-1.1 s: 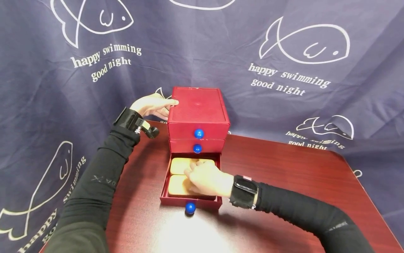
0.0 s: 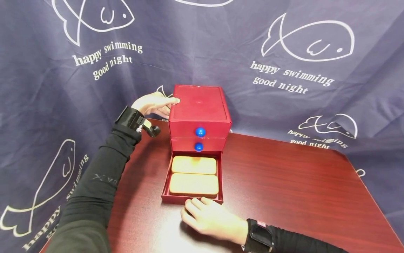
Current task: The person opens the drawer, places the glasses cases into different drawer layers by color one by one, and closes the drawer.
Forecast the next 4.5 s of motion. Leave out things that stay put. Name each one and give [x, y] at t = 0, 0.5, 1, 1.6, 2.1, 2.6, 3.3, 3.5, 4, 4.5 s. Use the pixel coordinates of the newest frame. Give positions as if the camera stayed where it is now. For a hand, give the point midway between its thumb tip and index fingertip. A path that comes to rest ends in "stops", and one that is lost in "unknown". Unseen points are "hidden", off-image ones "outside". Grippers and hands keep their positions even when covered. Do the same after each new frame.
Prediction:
red drawer with blue knob: [192, 200] [192, 200] [192, 199] [194, 199] [194, 198] [195, 197] [195, 196] [196, 195] [196, 191] [196, 187]
yellow glasses case: [194, 183] [194, 183] [194, 183] [194, 183] [194, 183] [195, 181] [196, 180] [196, 179] [196, 176] [197, 172]
yellow glasses case: [194, 165] [194, 165] [194, 165] [194, 165] [194, 165] [195, 163] [195, 162] [195, 161] [195, 159] [195, 157]
right hand: [185, 214] [187, 212] [187, 211] [187, 210] [187, 210] [187, 204] [185, 206] [186, 204] [187, 199] [188, 194]

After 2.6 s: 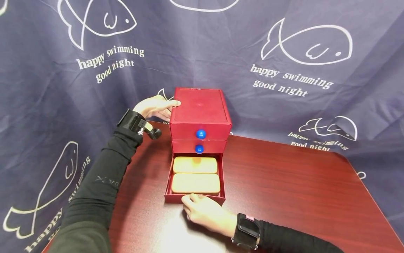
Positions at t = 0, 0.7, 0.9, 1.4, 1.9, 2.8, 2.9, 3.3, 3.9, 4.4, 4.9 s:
red drawer with blue knob: [195, 199] [195, 198] [196, 197] [196, 193] [196, 189] [197, 183] [197, 182] [197, 182] [197, 178] [198, 173] [198, 169]
yellow glasses case: [196, 183] [196, 182] [197, 180] [196, 177] [197, 174] [198, 169] [198, 168] [197, 168] [197, 165] [198, 160] [198, 157]
yellow glasses case: [195, 165] [195, 164] [195, 163] [195, 160] [195, 159] [196, 157] [196, 156] [196, 156] [196, 155] hidden hidden
right hand: [187, 206] [186, 208] [186, 206] [187, 201] [188, 196] [189, 190] [189, 189] [189, 189] [189, 185] [189, 179] [188, 174]

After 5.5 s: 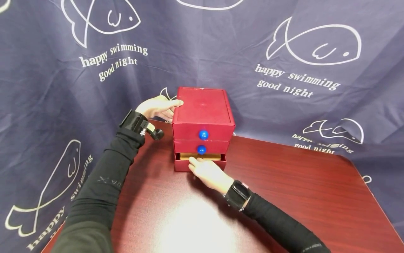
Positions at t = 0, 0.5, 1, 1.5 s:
right hand: [190, 172] [190, 169] [191, 163] [192, 165]

